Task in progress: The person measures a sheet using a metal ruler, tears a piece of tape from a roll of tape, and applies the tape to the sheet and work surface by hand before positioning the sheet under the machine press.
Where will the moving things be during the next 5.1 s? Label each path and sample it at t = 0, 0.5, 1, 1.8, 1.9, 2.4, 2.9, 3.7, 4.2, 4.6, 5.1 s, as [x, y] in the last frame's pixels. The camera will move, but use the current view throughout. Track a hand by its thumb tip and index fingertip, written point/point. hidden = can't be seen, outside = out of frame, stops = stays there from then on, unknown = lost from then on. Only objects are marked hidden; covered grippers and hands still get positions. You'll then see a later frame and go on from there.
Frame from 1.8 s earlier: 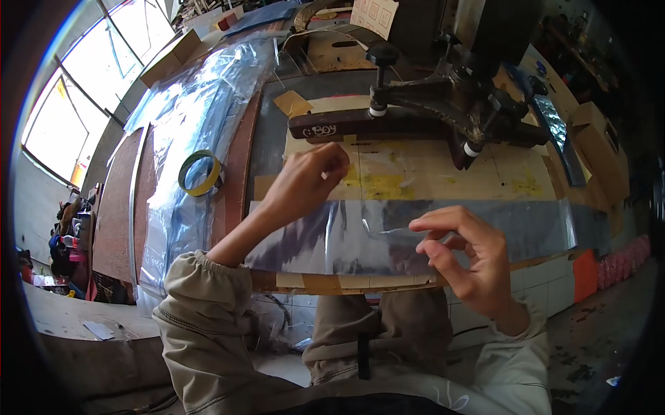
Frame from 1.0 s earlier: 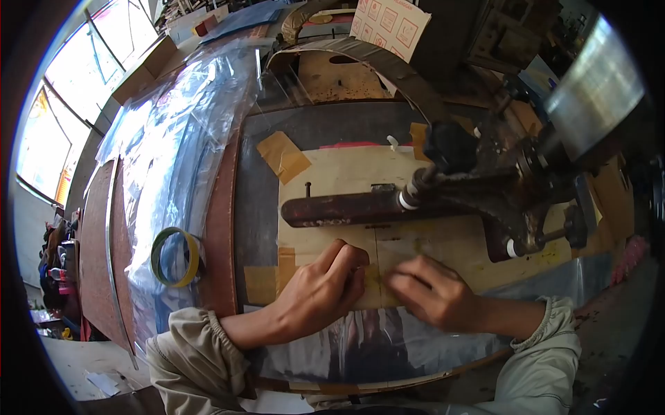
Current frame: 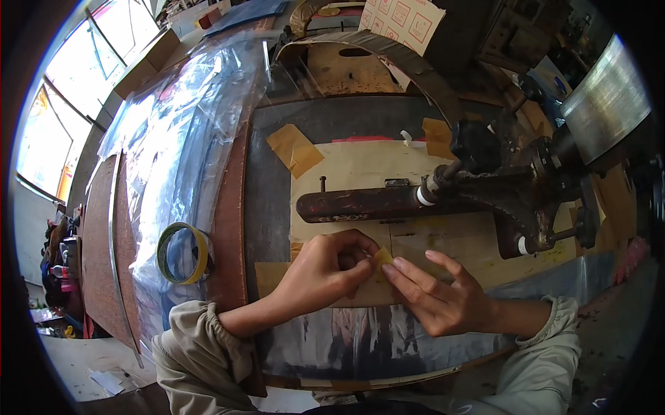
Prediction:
small piece of yellow tape: [382, 256] [377, 256] [383, 245] [381, 237] stops
clear plastic sheet: [400, 280] [400, 278] [401, 270] [394, 261] stops
left hand: [370, 264]/[371, 257] [370, 256]/[369, 257] [361, 282]/[360, 245] [349, 269]/[374, 225] [348, 270]/[375, 223] [349, 269]/[373, 220] [352, 271]/[374, 220] [350, 272]/[377, 222] [352, 264]/[369, 233] [354, 264]/[372, 234] [349, 269]/[376, 236]
right hand: [410, 293]/[395, 280] [402, 293]/[393, 283] [393, 295]/[402, 269] [388, 296]/[402, 254] [387, 293]/[408, 264] [387, 296]/[402, 255] [387, 296]/[402, 257] [389, 290]/[399, 253] [390, 287]/[394, 251] [389, 290]/[394, 242] [388, 295]/[392, 249]

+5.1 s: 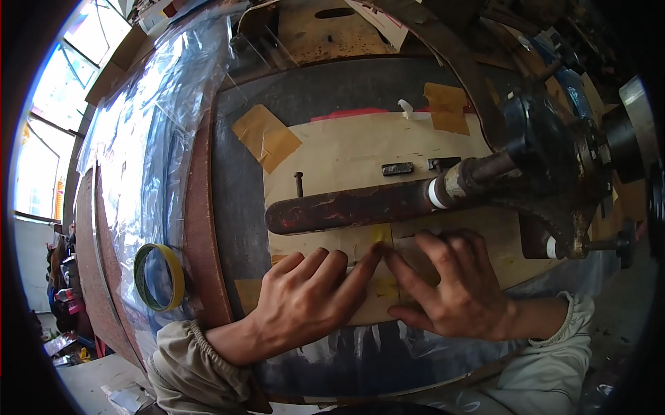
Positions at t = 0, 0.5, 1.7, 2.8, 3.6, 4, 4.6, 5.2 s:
left hand: [345, 281]/[374, 242] [351, 276]/[373, 236] [346, 285]/[374, 246] [346, 286]/[373, 248] [347, 292]/[369, 258] [354, 287]/[369, 254] [354, 287]/[371, 250] [356, 285]/[366, 260]
right hand: [393, 310]/[395, 256] [391, 309]/[400, 252] [391, 314]/[420, 267] [388, 313]/[412, 269] [391, 320]/[420, 267] [390, 317]/[420, 268] [388, 313]/[420, 276] [389, 317]/[413, 265]

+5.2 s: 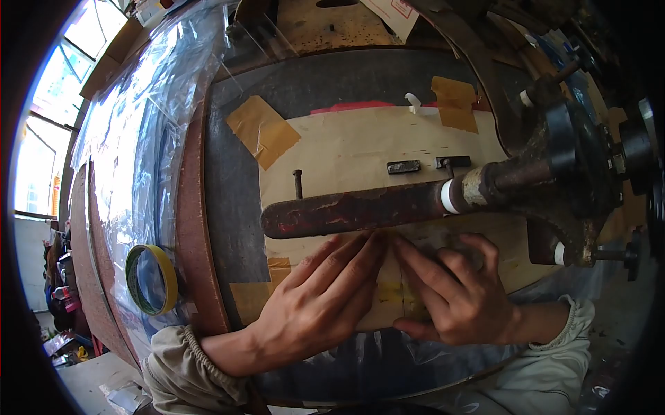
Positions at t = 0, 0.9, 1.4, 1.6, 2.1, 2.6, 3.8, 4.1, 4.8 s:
clear plastic sheet: [396, 274] [395, 274] [395, 275] [396, 274] [394, 273] [395, 274] [389, 276] [391, 278] [399, 296]
left hand: [358, 290]/[369, 265] [359, 285]/[368, 259] [358, 297]/[356, 279] [356, 296]/[353, 284] [357, 296]/[358, 278] [359, 292]/[360, 275] [354, 286]/[349, 274] [360, 283]/[351, 271] [358, 298]/[355, 296]
right hand: [392, 324]/[418, 269] [410, 293]/[410, 273] [411, 294]/[412, 277] [413, 299]/[410, 281] [411, 297]/[406, 275] [412, 294]/[409, 271] [411, 289]/[388, 255] [410, 291]/[376, 263] [409, 297]/[381, 277]

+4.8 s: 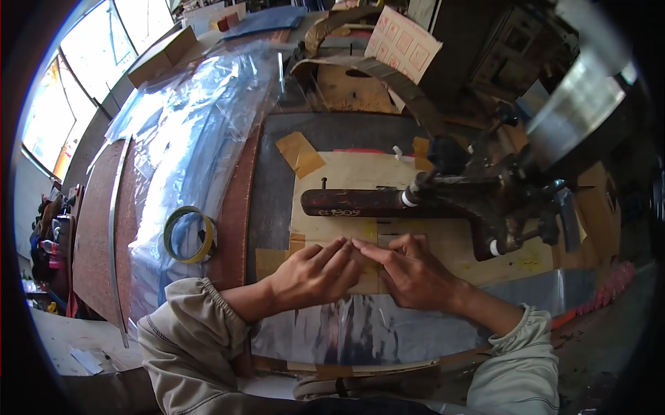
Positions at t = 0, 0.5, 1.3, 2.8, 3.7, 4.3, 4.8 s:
clear plastic sheet: [376, 268] [372, 275] [412, 306] [399, 313] [405, 329] [417, 324] [418, 324]
left hand: [348, 268]/[346, 265] [341, 271]/[346, 263] [398, 333]/[406, 304] [396, 336]/[400, 322] [400, 364]/[399, 335] [380, 357]/[409, 332] [387, 358]/[407, 331]
right hand: [384, 274]/[366, 246] [385, 277]/[376, 252] [406, 328]/[425, 295] [394, 300]/[421, 261] [417, 348]/[432, 324] [429, 355]/[434, 329] [429, 354]/[432, 328]

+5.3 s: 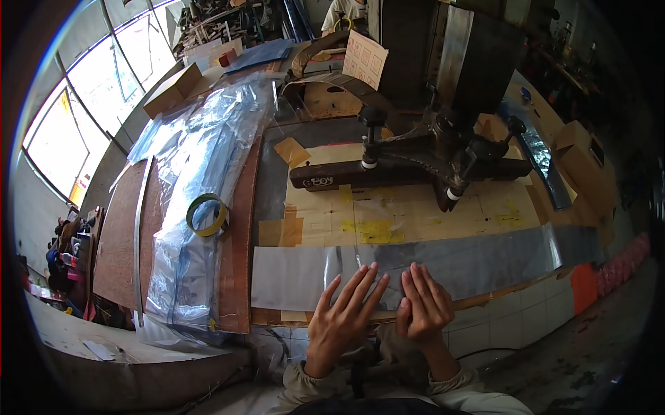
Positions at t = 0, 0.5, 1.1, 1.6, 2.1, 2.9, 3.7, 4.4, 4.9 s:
left hand: [366, 307]/[384, 275] [367, 308]/[383, 275] [367, 307]/[383, 275] [370, 305]/[384, 277] [380, 319]/[383, 276] [373, 315]/[380, 275] [369, 300]/[369, 272] [369, 302]/[368, 272] [361, 298]/[369, 271]
right hand: [410, 299]/[408, 273] [409, 299]/[408, 273] [409, 299]/[408, 273] [408, 297]/[407, 274] [403, 288]/[400, 264] stops

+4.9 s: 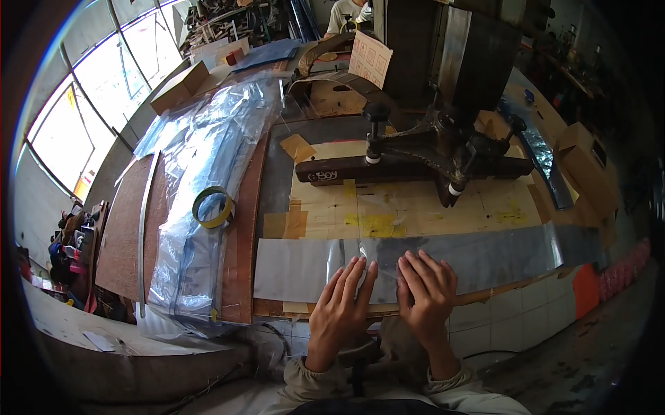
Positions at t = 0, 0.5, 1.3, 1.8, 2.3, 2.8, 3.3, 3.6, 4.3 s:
clear plastic sheet: [387, 260] [387, 260] [385, 266] [394, 276] [407, 320] [434, 278] [440, 281] [436, 286] [421, 290]
left hand: [363, 291]/[371, 264] [362, 292]/[371, 262] [361, 295]/[368, 278] [374, 302]/[369, 281] [378, 275]/[354, 265] [400, 271]/[372, 263] [398, 270]/[390, 238] [394, 267]/[379, 235] [382, 275]/[369, 264]

